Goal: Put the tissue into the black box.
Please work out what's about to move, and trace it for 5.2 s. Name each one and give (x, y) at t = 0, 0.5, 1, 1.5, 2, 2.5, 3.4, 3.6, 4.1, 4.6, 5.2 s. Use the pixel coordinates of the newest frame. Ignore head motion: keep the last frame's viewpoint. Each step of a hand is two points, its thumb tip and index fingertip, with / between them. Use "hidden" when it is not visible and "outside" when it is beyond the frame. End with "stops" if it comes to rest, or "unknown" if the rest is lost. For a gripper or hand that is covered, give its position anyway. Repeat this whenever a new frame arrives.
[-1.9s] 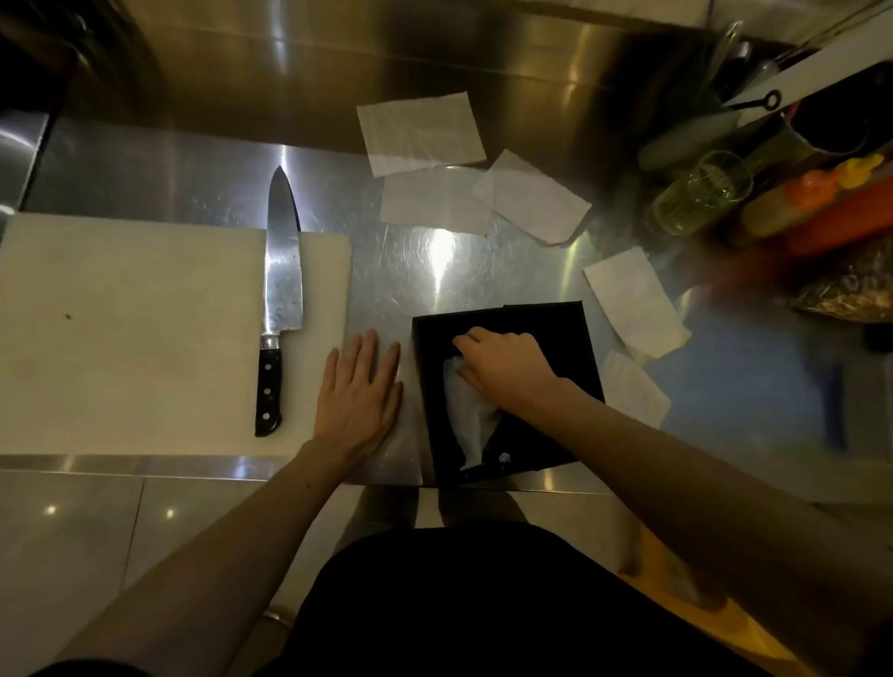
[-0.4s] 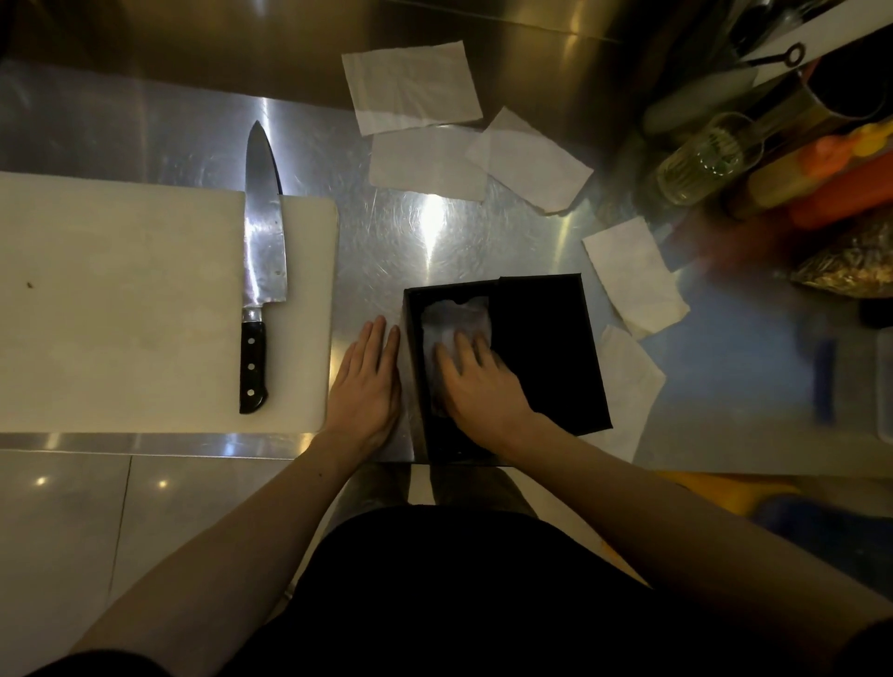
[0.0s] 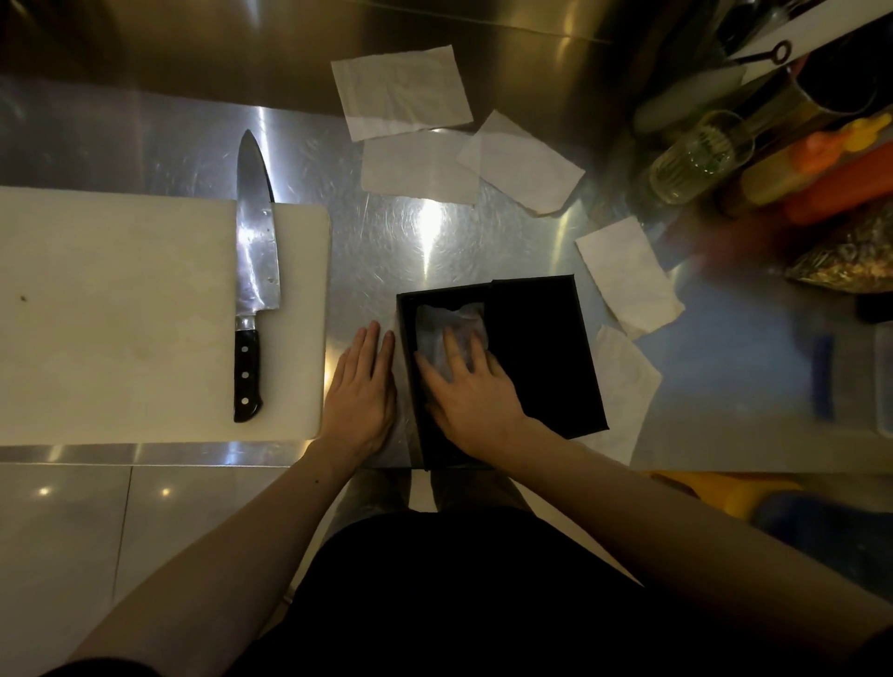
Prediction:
white tissue: (449, 342) (452, 368) (452, 368) (452, 368) (452, 368) hidden hidden hidden hidden hidden hidden
white tissue: (522, 163) (522, 163) (514, 150) (501, 162) (513, 245) (447, 354) (436, 364) (457, 359) stops
white tissue: (629, 276) (629, 276) (629, 276) (629, 276) (629, 276) (629, 276) (629, 276) (629, 276) (618, 264) (611, 252) (477, 340)
left hand: (387, 377)/(384, 336) (397, 351)/(384, 308) stops
right hand: (423, 400)/(421, 343) (476, 284)/(476, 253) (521, 161)/(530, 151) (521, 150)/(526, 152) (528, 271)/(525, 268) (463, 355)/(475, 343) (451, 341)/(467, 296) (553, 282)/(566, 255) (635, 272)/(638, 267) (639, 252)/(633, 253) (504, 339)/(504, 331)

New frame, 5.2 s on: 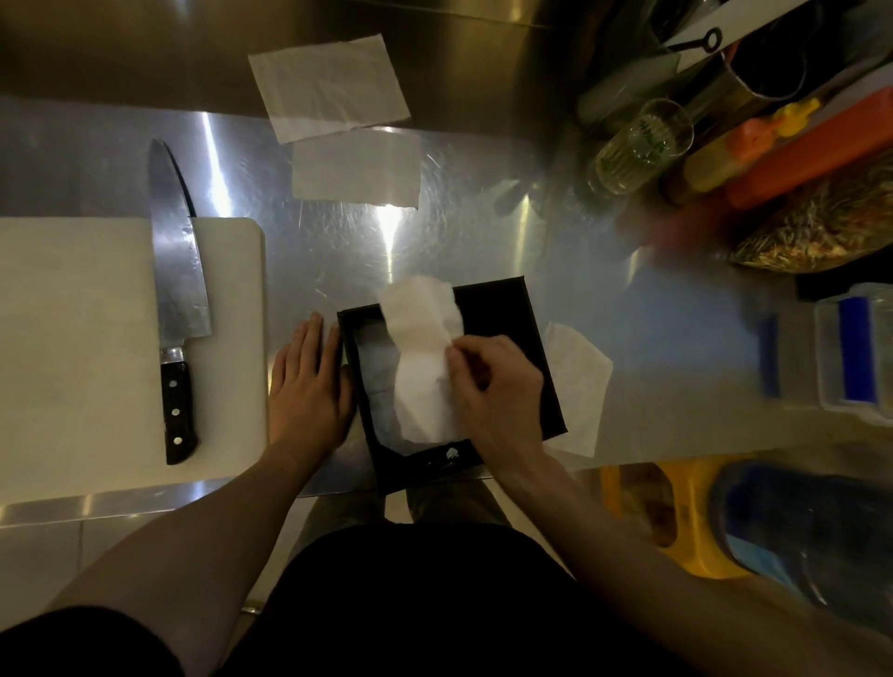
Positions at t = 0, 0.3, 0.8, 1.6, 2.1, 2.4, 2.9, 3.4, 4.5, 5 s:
white tissue: (423, 357) (395, 371) (395, 353) (407, 380) (407, 380) (407, 380) (407, 380) hidden hidden hidden
white tissue: (579, 385) (579, 385) (579, 385) (566, 350) (574, 358) (571, 362) (495, 341) (398, 370) (403, 390) (403, 390)
right hand: (450, 354)/(450, 346) (416, 367)/(421, 367) (377, 390)/(388, 340) (565, 363)/(569, 354) (568, 374)/(575, 379) (581, 366)/(580, 365) (506, 338)/(510, 333) (403, 368)/(415, 356) (385, 318)/(382, 285) (370, 173)/(372, 159)

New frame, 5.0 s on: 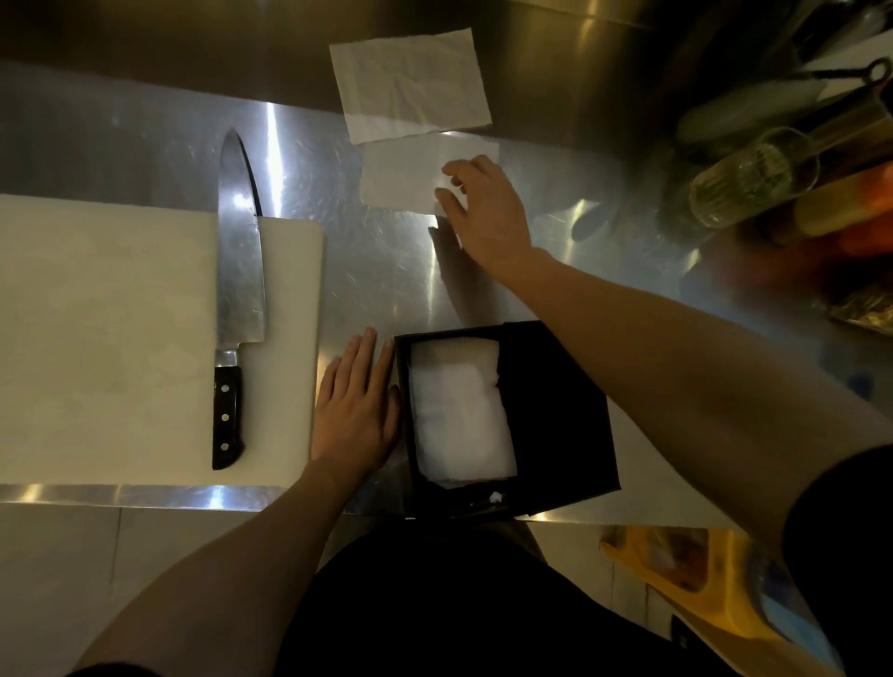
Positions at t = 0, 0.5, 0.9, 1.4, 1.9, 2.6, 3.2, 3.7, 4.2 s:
white tissue: (416, 173) (401, 173) (422, 196) (454, 377) (445, 402) (450, 377) (461, 413) stops
right hand: (443, 186)/(446, 169) (429, 168)/(431, 175) (443, 196)/(442, 199) (466, 395)/(469, 394) (449, 417)/(474, 383) (430, 427)/(444, 372) (433, 274)/(439, 226) (418, 101)/(413, 78) (404, 94)/(406, 95)

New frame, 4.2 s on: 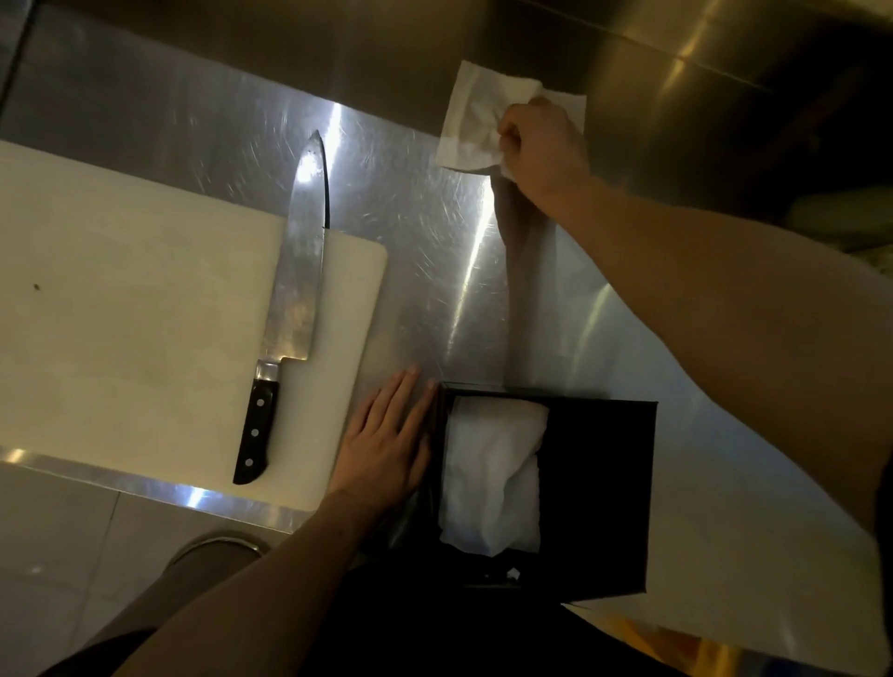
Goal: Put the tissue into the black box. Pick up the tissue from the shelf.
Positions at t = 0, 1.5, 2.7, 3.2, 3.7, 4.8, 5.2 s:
white tissue: (495, 121) (504, 492) (495, 460) (495, 530) (495, 530) hidden hidden
left hand: (420, 429)/(423, 377) (427, 429)/(424, 380) (427, 431)/(429, 381) (330, 509)/(319, 461) outside unknown
right hand: (506, 130)/(505, 129) (503, 499)/(510, 488) (452, 466)/(482, 413) (390, 477)/(375, 424) outside unknown

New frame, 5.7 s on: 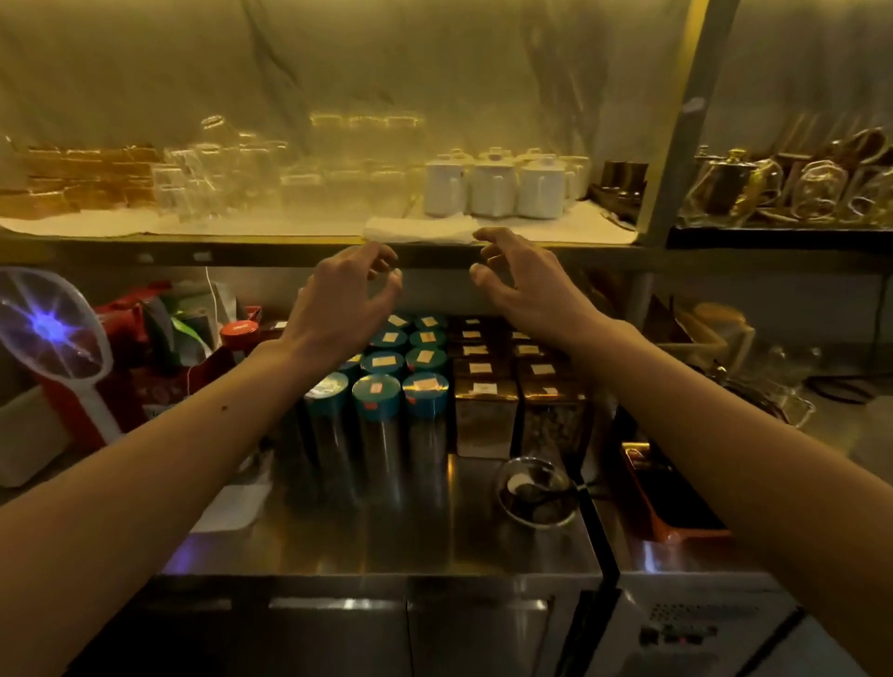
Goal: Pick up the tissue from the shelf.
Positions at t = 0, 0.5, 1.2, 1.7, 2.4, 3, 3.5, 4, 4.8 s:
stack of white tissues: (421, 230) (421, 230) (422, 227) (422, 223) (416, 216) (329, 222) outside hidden hidden
left hand: (401, 270)/(397, 261) (396, 233)/(382, 209) (378, 233)/(386, 222) (376, 224)/(381, 215) (366, 219)/(371, 201) (270, 239)/(274, 218) unknown
right hand: (472, 267)/(474, 232) (472, 215)/(466, 201) (458, 220)/(449, 221) (468, 227)/(457, 221) (457, 215)/(450, 211) (372, 209)/(365, 205) outside unknown

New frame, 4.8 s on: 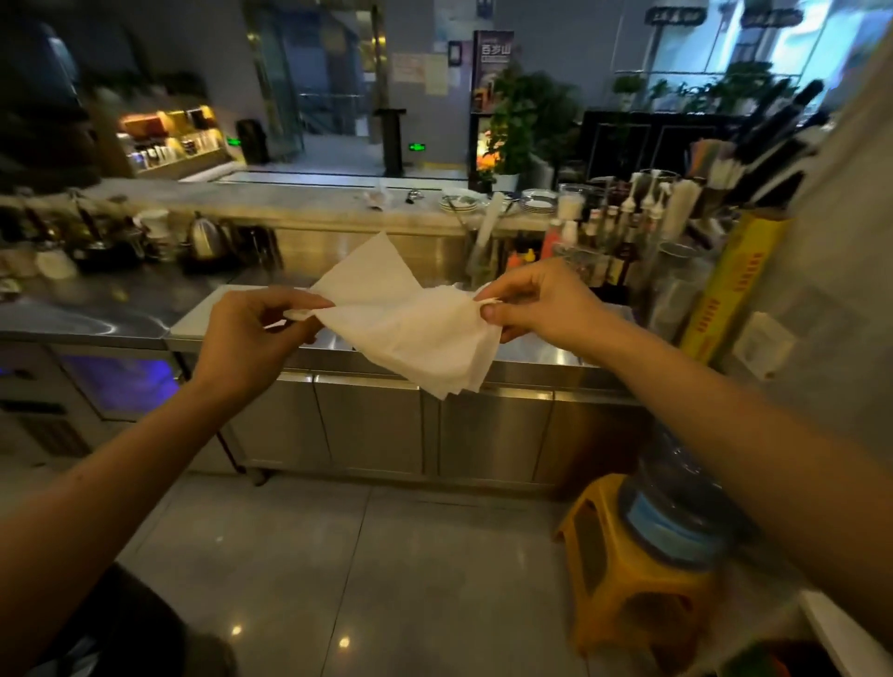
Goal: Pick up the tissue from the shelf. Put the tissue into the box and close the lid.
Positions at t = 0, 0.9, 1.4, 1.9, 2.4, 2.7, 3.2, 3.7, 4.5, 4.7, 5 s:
stack of white tissues: (407, 320) (372, 295) (372, 293) (374, 309) (369, 307) (368, 303) (373, 326) (371, 330) (365, 316) hidden hidden
black box with hinged lid: (397, 316) (397, 316) (397, 316) (397, 316) (397, 316) (397, 316) (386, 322) (388, 318) (373, 318) stops
left hand: (320, 319)/(330, 300) (331, 293)/(337, 281) (344, 281)/(350, 274) (351, 296)/(359, 293) (347, 289)/(358, 287) (374, 300)/(377, 293) (386, 325)/(384, 310) (386, 329)/(385, 315) (350, 297)/(356, 313) stops
right hand: (486, 312)/(473, 302) (405, 297)/(403, 292) (397, 303)/(396, 299) (385, 316)/(386, 315) (375, 316)/(382, 318) (381, 296)/(386, 292) (406, 308)/(422, 303) (414, 306)/(417, 303) (380, 295)/(391, 298) (372, 308)/(388, 310) (372, 311)/(386, 315)

